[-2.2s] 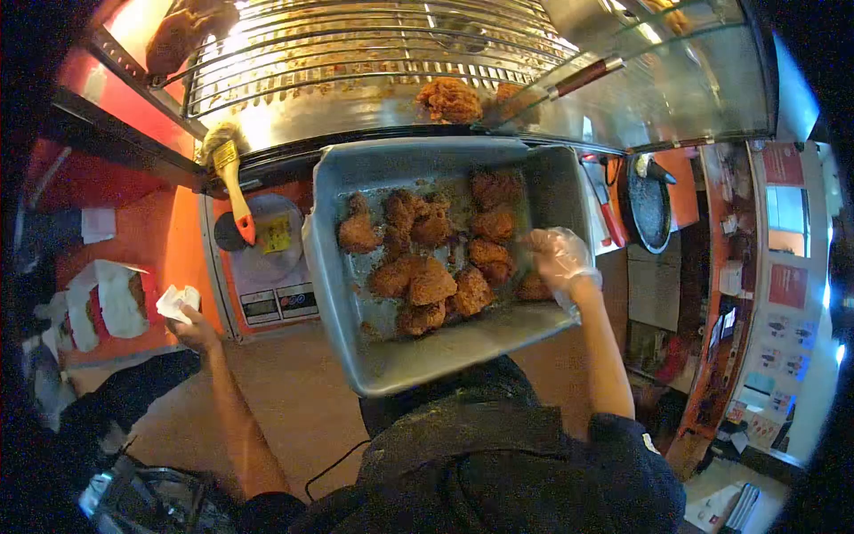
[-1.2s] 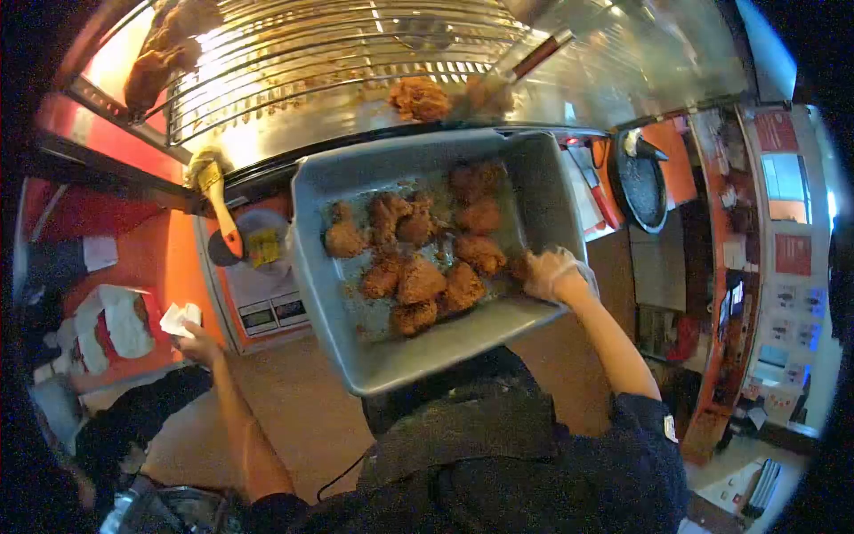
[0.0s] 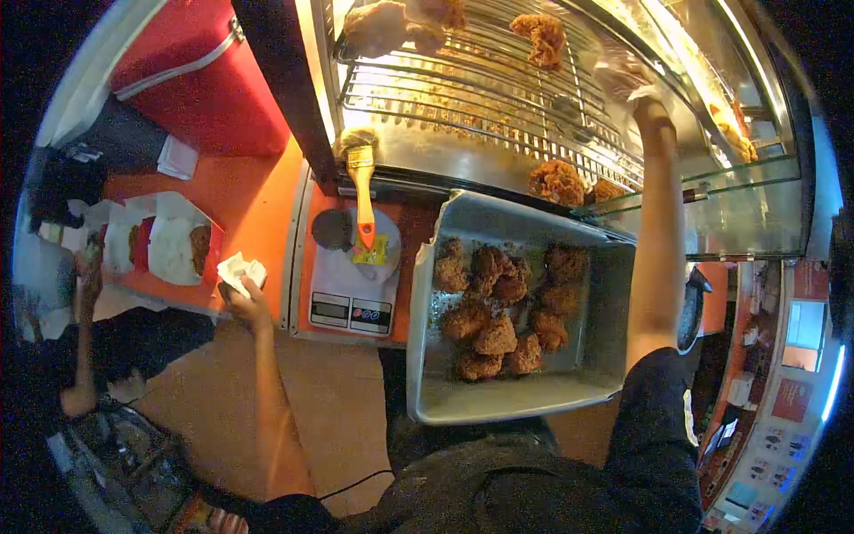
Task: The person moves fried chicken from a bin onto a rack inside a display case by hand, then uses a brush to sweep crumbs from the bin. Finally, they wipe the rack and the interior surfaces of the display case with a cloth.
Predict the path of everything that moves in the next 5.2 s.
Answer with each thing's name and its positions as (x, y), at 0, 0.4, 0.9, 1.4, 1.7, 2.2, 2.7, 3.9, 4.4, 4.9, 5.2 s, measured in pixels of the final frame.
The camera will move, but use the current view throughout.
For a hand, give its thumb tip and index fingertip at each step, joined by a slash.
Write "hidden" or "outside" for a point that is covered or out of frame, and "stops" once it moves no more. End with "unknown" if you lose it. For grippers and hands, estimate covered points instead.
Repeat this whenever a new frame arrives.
small fried chicken piece: (539, 37) (521, 2) (507, 6) hidden hidden hidden hidden (525, 9) (525, 9) hidden hidden
triangular fried chicken piece: (495, 335) (495, 335) (495, 335) (495, 335) (495, 335) (487, 339) (592, 309) (589, 318) stops
craggy fried chicken piece: (511, 280) (511, 280) (511, 280) (511, 280) (511, 280) (511, 280) (511, 280) (534, 292) (616, 231) (514, 24) (515, 21)
right hand: (630, 73)/(636, 72) (619, 48)/(631, 45) (561, 15)/(570, 6) (581, 48)/(589, 35) (590, 224)/(593, 206) (496, 352)/(500, 317) (585, 311)/(607, 299) (524, 307)/(544, 287) (622, 246)/(629, 223) (565, 69)/(585, 60) (575, 51)/(590, 42)

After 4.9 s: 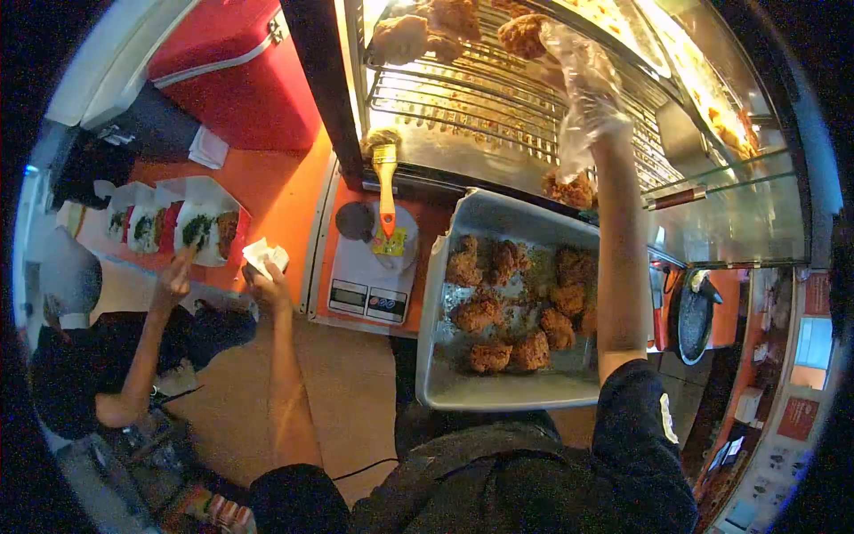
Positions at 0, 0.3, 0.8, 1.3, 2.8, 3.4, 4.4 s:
craggy fried chicken piece: (524, 36) (526, 33) (501, 11) hidden (508, 22) hidden hidden
oblong fried chicken piece: (476, 314) (476, 314) (476, 314) (476, 314) (545, 69) (517, 38) (518, 37)
crispy fried chicken piece: (490, 356) (490, 356) (490, 356) (490, 356) (490, 356) (490, 356) (480, 342)
right hand: (571, 78)/(590, 69) (582, 60)/(596, 53) (531, 46)/(542, 36) (512, 278)/(510, 263) (607, 91)/(616, 88) (556, 73)/(566, 70) (493, 346)/(485, 327)

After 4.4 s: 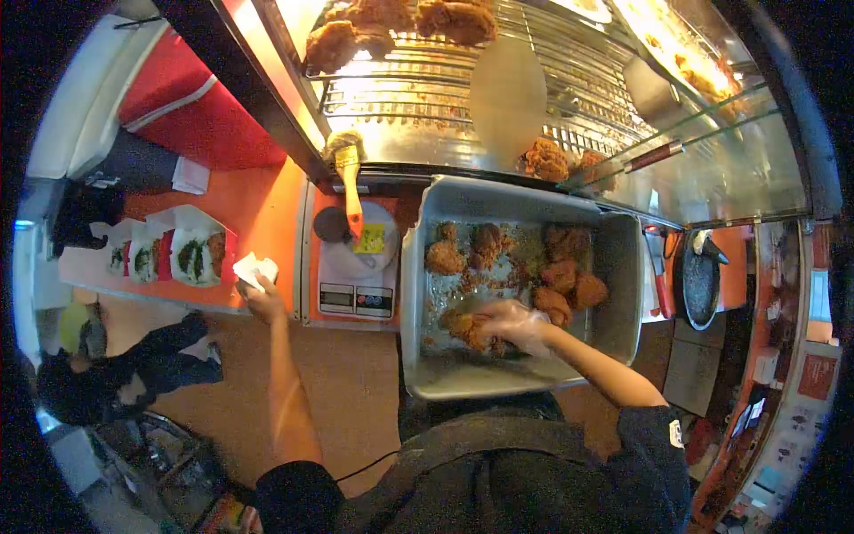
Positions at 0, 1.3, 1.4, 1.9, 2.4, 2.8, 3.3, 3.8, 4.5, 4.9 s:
crispy fried chicken piece: (470, 328) (458, 54) stops
fried chicken drumstick: (444, 256) (444, 256) (444, 256) (450, 274) (470, 299) (466, 315) (451, 324) (513, 264) hidden hidden
right hand: (482, 332)/(474, 313) (502, 148)/(509, 112) (495, 217)/(497, 204) (454, 299)/(442, 259) (475, 319)/(486, 278) (476, 334)/(485, 292) (463, 341)/(474, 304) (525, 292)/(530, 242) outside (476, 8)/outside

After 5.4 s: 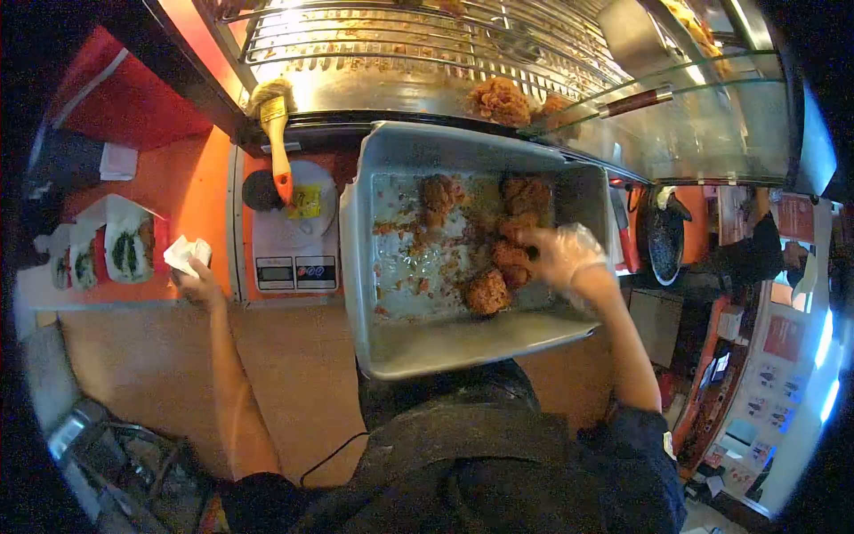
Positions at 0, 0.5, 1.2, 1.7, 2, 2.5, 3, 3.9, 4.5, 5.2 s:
triangular fried chicken piece: (555, 245) (555, 245) (546, 247) (525, 291) stops
large dark fried chicken piece: (524, 194) (524, 194) (524, 194) (521, 192) (512, 202) (485, 244) (447, 249) (394, 248) (393, 265) (438, 219)
ridged fried chicken piece: (511, 260) (492, 265) stops
right hand: (538, 270)/(528, 228) (515, 292)/(510, 254) (534, 269)/(549, 248) (534, 191)/(558, 195) (520, 211)/(534, 196) (519, 247)/(526, 226) (444, 284)/(472, 214) (392, 280)/(416, 219) (417, 275)/(385, 252) (430, 255)/(436, 188)

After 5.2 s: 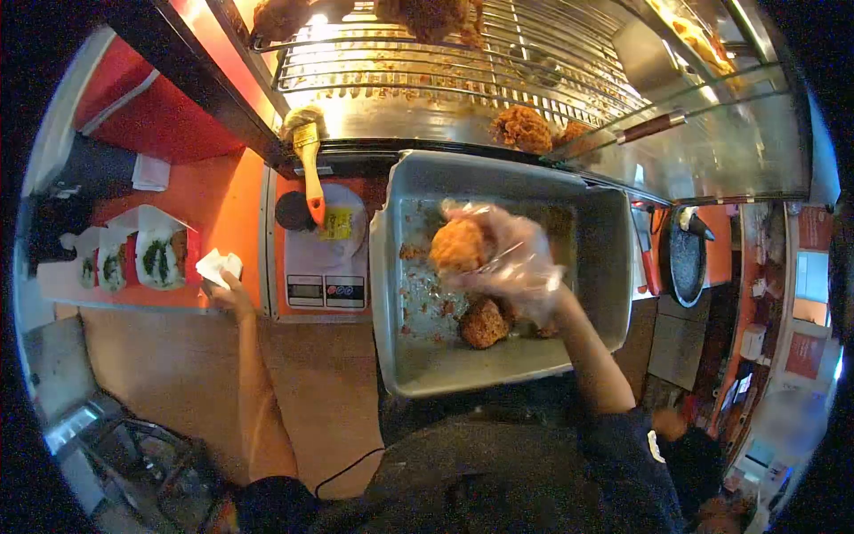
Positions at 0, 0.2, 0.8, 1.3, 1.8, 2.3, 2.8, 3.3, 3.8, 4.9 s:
triangular fried chicken piece: (544, 324) (544, 324) (544, 324) (544, 324) (544, 324) (544, 324) (544, 324) (556, 302) (524, 15) hidden
large dark fried chicken piece: (462, 246) (543, 82) hidden hidden hidden hidden hidden hidden hidden hidden
right hand: (454, 280)/(460, 216) (504, 132)/(526, 74) outside outside outside (525, 12)/outside (576, 274)/(577, 250) (547, 307)/(565, 283) (501, 19)/outside (534, 139)/(536, 89)

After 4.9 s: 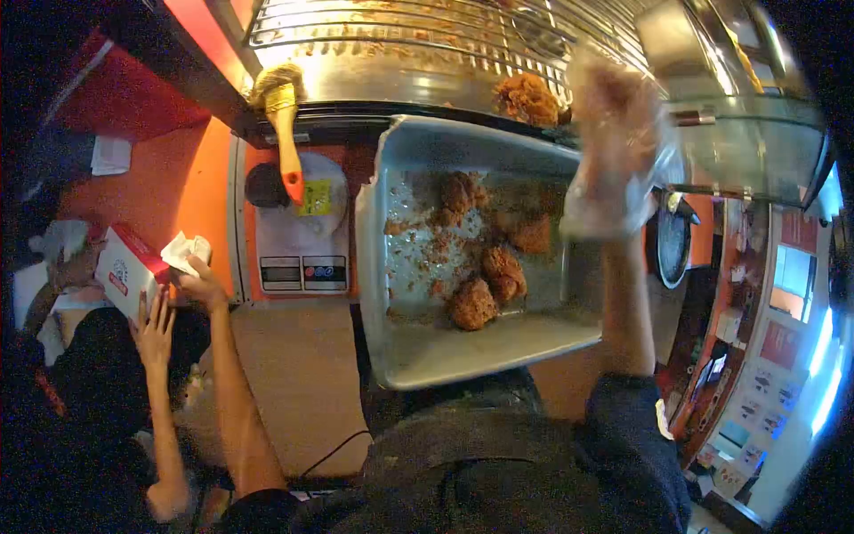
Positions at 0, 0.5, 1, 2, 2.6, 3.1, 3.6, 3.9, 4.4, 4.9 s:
rounded fried chicken piece: (472, 304) (470, 310) (454, 291) hidden hidden hidden hidden outside hidden hidden
right hand: (555, 114)/(566, 61) (488, 301)/(463, 287) (462, 317)/(460, 264) outside outside outside outside outside (558, 250)/(564, 223) (501, 290)/(530, 248)

